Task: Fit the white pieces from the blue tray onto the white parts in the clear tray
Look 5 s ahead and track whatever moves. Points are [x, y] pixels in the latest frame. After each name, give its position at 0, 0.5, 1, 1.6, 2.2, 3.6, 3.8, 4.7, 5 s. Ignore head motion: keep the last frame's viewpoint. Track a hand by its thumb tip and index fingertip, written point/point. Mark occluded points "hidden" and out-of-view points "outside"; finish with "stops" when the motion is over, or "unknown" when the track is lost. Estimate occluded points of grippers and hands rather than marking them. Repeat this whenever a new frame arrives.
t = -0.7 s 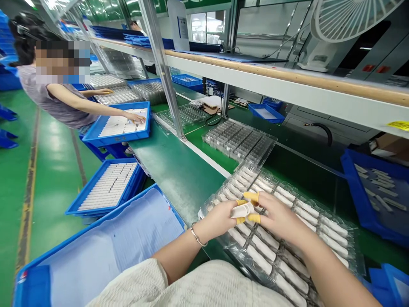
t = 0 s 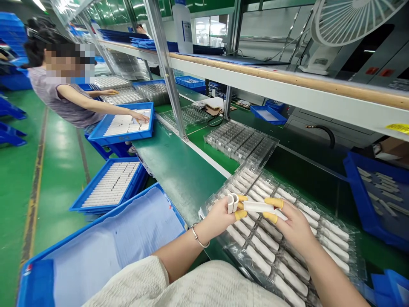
stack of curved white plastic covers: [232, 203] [235, 214] [236, 211] [237, 207] [229, 206] hidden hidden [256, 205] [255, 207]
curved white plastic cover: [258, 207] [250, 212] [272, 181] hidden hidden hidden hidden hidden hidden
curved white plastic cover: hidden hidden hidden hidden [257, 204] [251, 171] [249, 173] hidden hidden
left hand: [249, 215]/[247, 202] [238, 209]/[242, 205] [239, 210]/[243, 203] [240, 214]/[237, 212] [249, 213]/[248, 198] unknown
right hand: [266, 212]/[263, 203] [255, 219]/[252, 214] [277, 184]/[277, 182] [264, 191]/[261, 183] [263, 209]/[262, 199] [255, 171]/[254, 168] [246, 189]/[245, 179] [264, 210]/[261, 211] [261, 210]/[258, 202]

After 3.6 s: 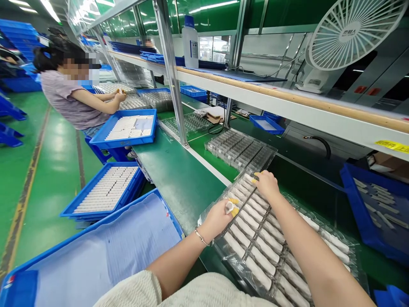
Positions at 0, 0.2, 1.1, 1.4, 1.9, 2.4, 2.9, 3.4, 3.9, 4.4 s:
stack of curved white plastic covers: hidden hidden [257, 213] [256, 215] [254, 220] [252, 219] [253, 210] [253, 187] [249, 183] [245, 181]
right hand: [255, 179]/[254, 177] [247, 198]/[245, 187] [265, 220]/[262, 221] [261, 219]/[259, 211] [264, 220]/[258, 218] [269, 227]/[256, 222] [273, 209]/[269, 206] [256, 192]/[256, 190] [250, 186]/[251, 183] [245, 185]/[248, 182]

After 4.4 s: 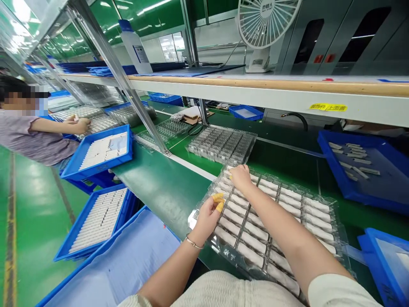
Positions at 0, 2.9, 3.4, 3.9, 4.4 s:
right hand: [228, 178]/[231, 174] outside outside outside outside

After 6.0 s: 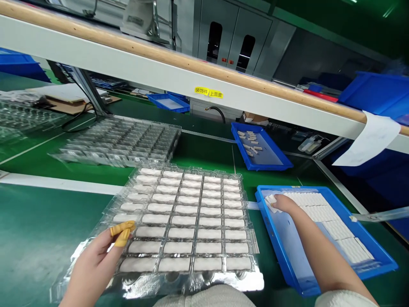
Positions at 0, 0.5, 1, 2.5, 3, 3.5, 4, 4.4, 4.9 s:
stack of curved white plastic covers: [272, 202] [276, 196] [193, 238] [185, 238] [185, 238] [185, 239] [182, 226] [179, 230] [171, 221]
left hand: [127, 233]/[131, 226] [131, 241]/[135, 232] [200, 251]/[205, 230] [188, 245]/[186, 240] [189, 243]/[183, 244] [186, 243]/[184, 242] [184, 235]/[189, 207] [170, 214]/[193, 226] [179, 220]/[187, 221]
right hand: [272, 204]/[273, 201] [272, 196]/[274, 198] [182, 251]/[173, 241] [183, 245]/[173, 233] [184, 242]/[175, 232] [183, 251]/[173, 233] [191, 236]/[177, 231] [191, 238]/[178, 237] [187, 257]/[171, 254]

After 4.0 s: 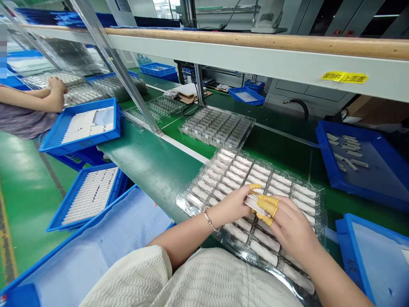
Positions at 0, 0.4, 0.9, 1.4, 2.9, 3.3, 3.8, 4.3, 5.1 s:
stack of curved white plastic covers: [255, 203] [253, 204] [248, 195] [253, 209] [220, 190] [208, 193] [202, 193] [185, 179] [203, 190]
curved white plastic cover: hidden hidden hidden hidden [246, 194] [231, 193] [213, 191] [222, 160] [218, 158]
left hand: [253, 211]/[262, 191] [250, 189]/[267, 209] [259, 197]/[261, 201] [265, 216]/[269, 204] [231, 197]/[233, 186] [219, 199]/[222, 188] [204, 193]/[207, 190] [192, 179]/[193, 171] [205, 198]/[210, 190]
right hand: [265, 215]/[256, 203] [262, 217]/[253, 210] [256, 229]/[245, 218] [266, 212]/[262, 208] [257, 201]/[258, 191] [245, 201]/[244, 192] [214, 196]/[217, 200] [225, 165]/[227, 162] [207, 193]/[205, 191]

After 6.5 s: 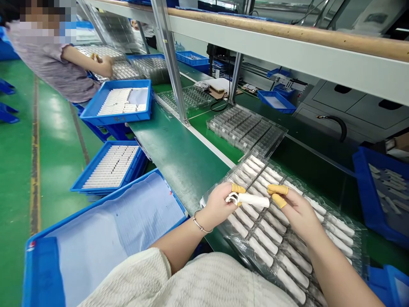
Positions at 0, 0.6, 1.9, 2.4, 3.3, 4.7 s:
stack of curved white plastic covers: [232, 198] [223, 185] [235, 195] [235, 194] [231, 197] [230, 187]
curved white plastic cover: [254, 200] [248, 173] [250, 172] [250, 172] [250, 172] hidden
curved white plastic cover: hidden hidden [259, 195] [259, 194] [247, 199] [245, 177]
left hand: [238, 200]/[244, 194] [230, 188]/[231, 175] [246, 202]/[248, 190] [247, 202]/[248, 190] [232, 198]/[236, 198] [235, 193]/[235, 178]
right hand: [273, 196]/[266, 190] [250, 177]/[252, 175] [270, 199]/[268, 189] [269, 200]/[268, 190] [252, 201]/[250, 198] [246, 185]/[244, 174]

